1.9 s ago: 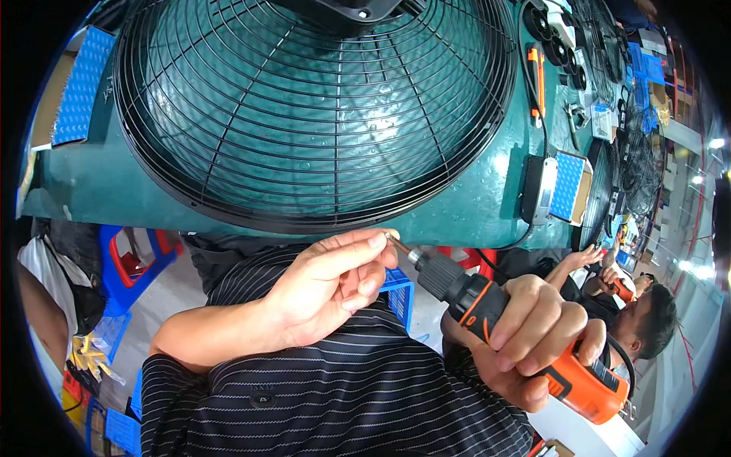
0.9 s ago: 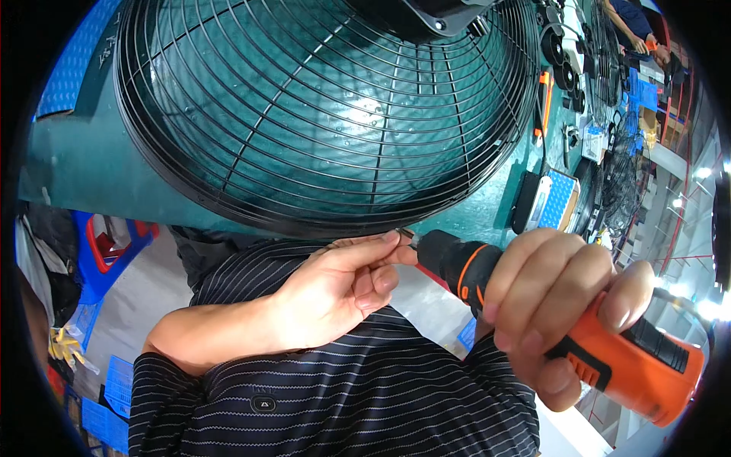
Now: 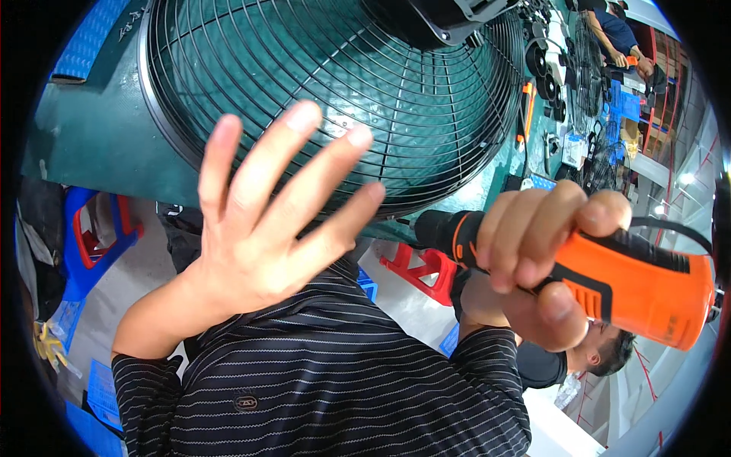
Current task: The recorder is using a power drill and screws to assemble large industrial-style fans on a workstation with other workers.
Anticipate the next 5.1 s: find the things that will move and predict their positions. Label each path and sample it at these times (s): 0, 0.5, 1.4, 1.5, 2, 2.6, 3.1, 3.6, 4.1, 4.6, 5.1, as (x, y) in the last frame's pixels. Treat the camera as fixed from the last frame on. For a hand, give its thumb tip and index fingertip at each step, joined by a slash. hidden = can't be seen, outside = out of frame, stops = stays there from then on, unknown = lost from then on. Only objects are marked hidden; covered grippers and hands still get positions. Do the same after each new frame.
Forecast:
orange and black power drill: (571, 265) (553, 300) (532, 316) (533, 314) (548, 305) (544, 277) (540, 280) (535, 265) (550, 339) (535, 324) (530, 320)
left hand: (361, 236)/(367, 185) (338, 225)/(358, 158) (335, 226)/(358, 167) (339, 225)/(359, 168) (326, 230)/(365, 157) (370, 236)/(432, 167) unknown
right hand: (553, 317)/(605, 207) (521, 349)/(601, 252) (481, 349)/(561, 312) (479, 346)/(555, 313) (531, 360)/(566, 343) (548, 266)/(571, 244) (536, 265)/(562, 252) (535, 249)/(552, 232) (579, 373)/(609, 321) (575, 361)/(606, 304) (570, 355)/(604, 303)

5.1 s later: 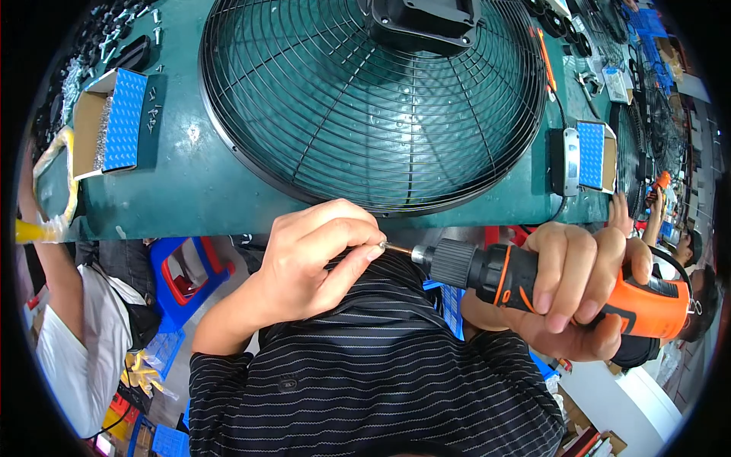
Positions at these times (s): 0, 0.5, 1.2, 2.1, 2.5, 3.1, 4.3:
orange and black power drill: (560, 288) (559, 288) (536, 288) (454, 278) (551, 280) (602, 279) (531, 317)
small silver screw: (383, 244) (387, 257) (391, 219) stops
left hand: (374, 250)/(376, 238) (375, 256)/(379, 252) (377, 223)/(352, 220) (355, 222)/(338, 162) (153, 122)/(126, 89) unknown
right hand: (615, 331)/(654, 254) (608, 341)/(646, 268) (530, 359)/(597, 295) (428, 354)/(451, 328) (573, 365)/(567, 353) (548, 320)/(577, 277) (604, 391)/(672, 263)

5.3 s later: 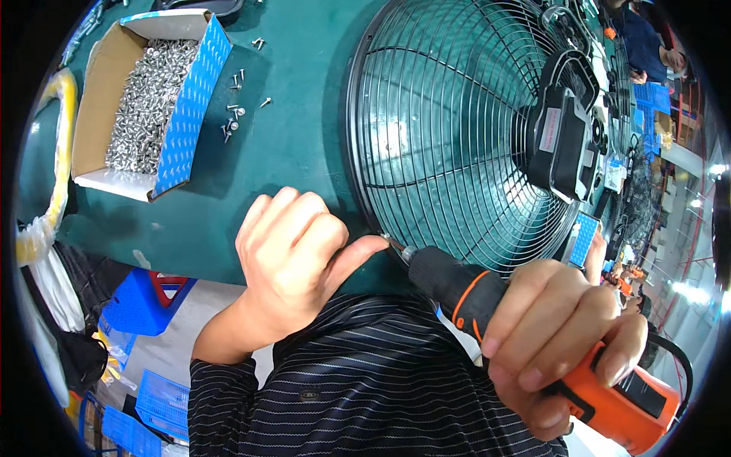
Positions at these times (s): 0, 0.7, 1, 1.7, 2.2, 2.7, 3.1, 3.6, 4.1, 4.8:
orange and black power drill: (543, 348) (546, 296) (545, 296) (571, 374) (612, 364) (591, 294) (551, 286) (585, 233) (588, 284) (595, 351)
left hand: (368, 249)/(327, 248) (367, 250)/(327, 245) (369, 252)/(327, 243) (380, 241)/(347, 220) (375, 220)/(334, 192) (449, 53)/outside (431, 64)/outside (317, 184)/(279, 114) (159, 86)/(162, 75) (480, 342)/(490, 327)
right hand: (532, 426)/(616, 363) (559, 379)/(642, 267) (552, 380)/(638, 279) (456, 391)/(527, 346) (528, 388)/(600, 380) (564, 306)/(557, 264) (539, 292)/(536, 273) (603, 218)/(596, 200) (590, 270)/(591, 266) (612, 373)/(633, 348)

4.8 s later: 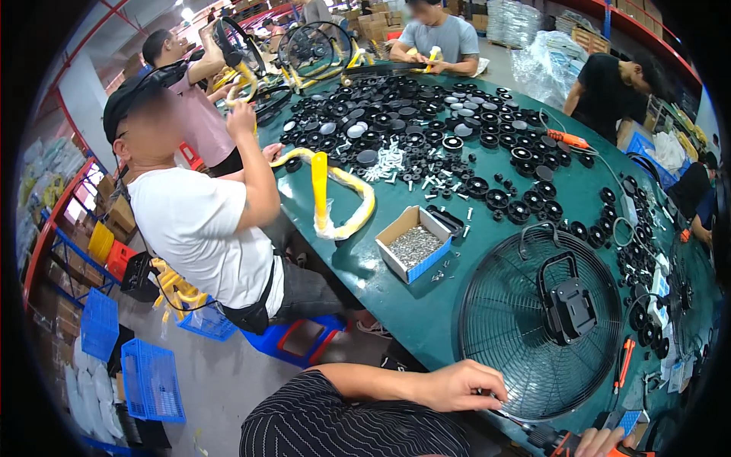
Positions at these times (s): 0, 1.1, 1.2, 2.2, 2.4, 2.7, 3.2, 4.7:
orange and black power drill: (588, 447) (557, 407) (557, 403) (498, 334) (495, 332) (492, 329) (484, 328) outside
small silver screw: (501, 410) (465, 409) (462, 408) (463, 357) (464, 356) (463, 356) (463, 355) (455, 353)
left hand: (493, 404)/(502, 398) (458, 409)/(464, 408) (456, 409)/(461, 408) (452, 363)/(438, 349) (451, 364)/(438, 348) (451, 365)/(438, 349) (452, 365)/(437, 349) (516, 261)/(508, 235)
right hand: outside/(634, 440) (574, 418)/(590, 393) (569, 415)/(585, 389) (492, 346)/(513, 305) (488, 341)/(508, 305) (483, 337)/(501, 302) (470, 328)/(476, 317) (532, 450)/(541, 440)

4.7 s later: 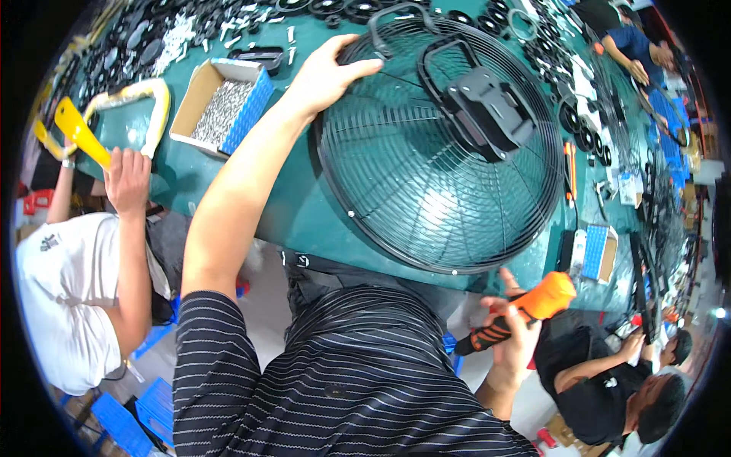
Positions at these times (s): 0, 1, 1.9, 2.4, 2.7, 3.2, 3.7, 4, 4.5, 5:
orange and black power drill: (516, 315) (589, 298) (616, 326) (531, 324) (528, 324) (515, 314) (462, 309) (437, 301) (421, 293) (454, 308)
large black wire-cage fan: (440, 146) (439, 177) stops
small silver screw: hidden hidden hidden (389, 302) (391, 303) (392, 292) (393, 264) stops
left hand: (380, 66)/(358, 40) (215, 116)/(209, 116) (196, 103)/(197, 90) (378, 305)/(390, 295) (383, 307)/(393, 296) (389, 301)/(388, 287) (388, 277)/(360, 269) stops
right hand: (510, 308)/(514, 288) (581, 274)/(597, 269) (638, 329)/(641, 298) (600, 356)/(612, 286) (592, 359)/(608, 293) (568, 353)/(590, 291) (443, 388)/(481, 328) (405, 376)/(435, 321) (393, 356)/(409, 307) (431, 354)/(430, 343)

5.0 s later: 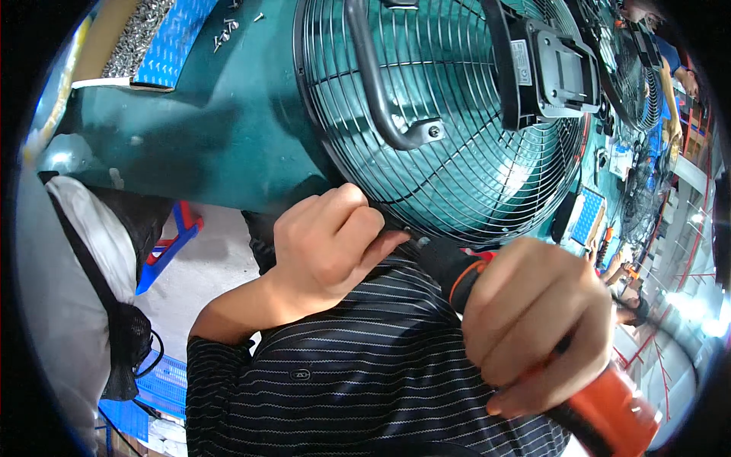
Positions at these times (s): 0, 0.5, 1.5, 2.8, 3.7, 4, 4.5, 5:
orange and black power drill: (537, 348) (590, 309) (588, 288) (559, 341) (528, 356) (519, 359) (505, 354) (529, 356)
small silver screw: hidden hidden hidden (429, 300) (423, 251) (419, 250) stops
left hand: (395, 239)/(366, 232) (301, 168)/(375, 76) (145, 38)/(144, 26) (409, 297)/(431, 284) (404, 256)/(380, 253) (403, 257)/(373, 251) (400, 256)/(373, 252) (399, 251)/(365, 237)
right hand: (508, 401)/(514, 395) (605, 330)/(620, 309) (593, 270)/(602, 258) (604, 379)/(628, 332) (503, 420)/(555, 397) (481, 426)/(531, 416) (485, 420)/(511, 423) (504, 412)/(537, 433)

